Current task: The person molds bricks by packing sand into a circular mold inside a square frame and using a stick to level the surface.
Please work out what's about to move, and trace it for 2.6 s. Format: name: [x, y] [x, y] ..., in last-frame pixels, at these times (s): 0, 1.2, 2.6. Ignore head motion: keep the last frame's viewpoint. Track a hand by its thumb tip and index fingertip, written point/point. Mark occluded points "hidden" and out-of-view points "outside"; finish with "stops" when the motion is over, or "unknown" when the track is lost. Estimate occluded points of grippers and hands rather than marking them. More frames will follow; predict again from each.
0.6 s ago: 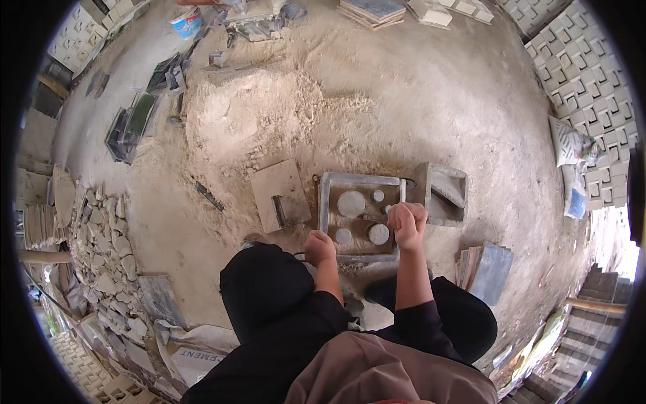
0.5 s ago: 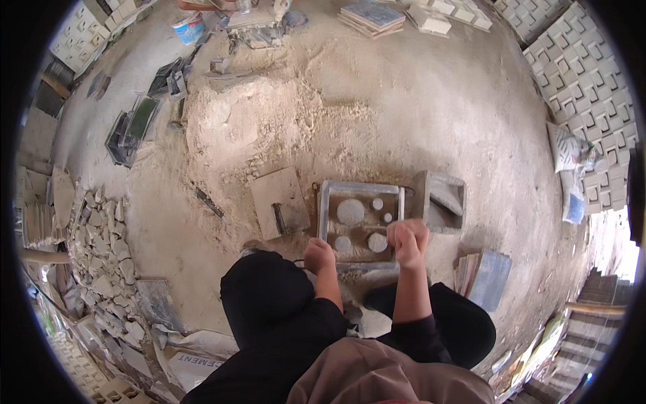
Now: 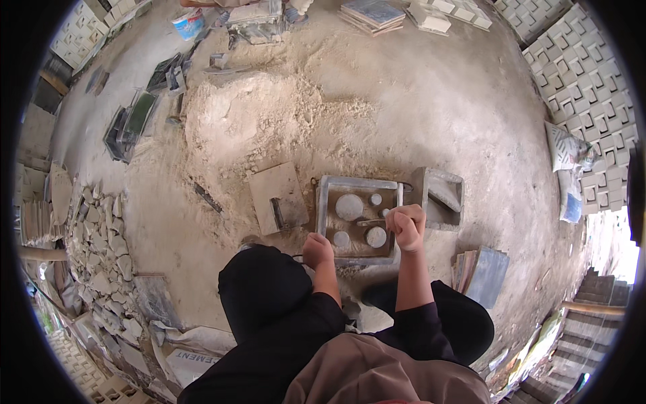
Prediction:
short tamping stick: [373, 222] [394, 201] hidden
right hand: [401, 215]/[402, 230] [443, 173]/[434, 196] [360, 173]/[372, 193]

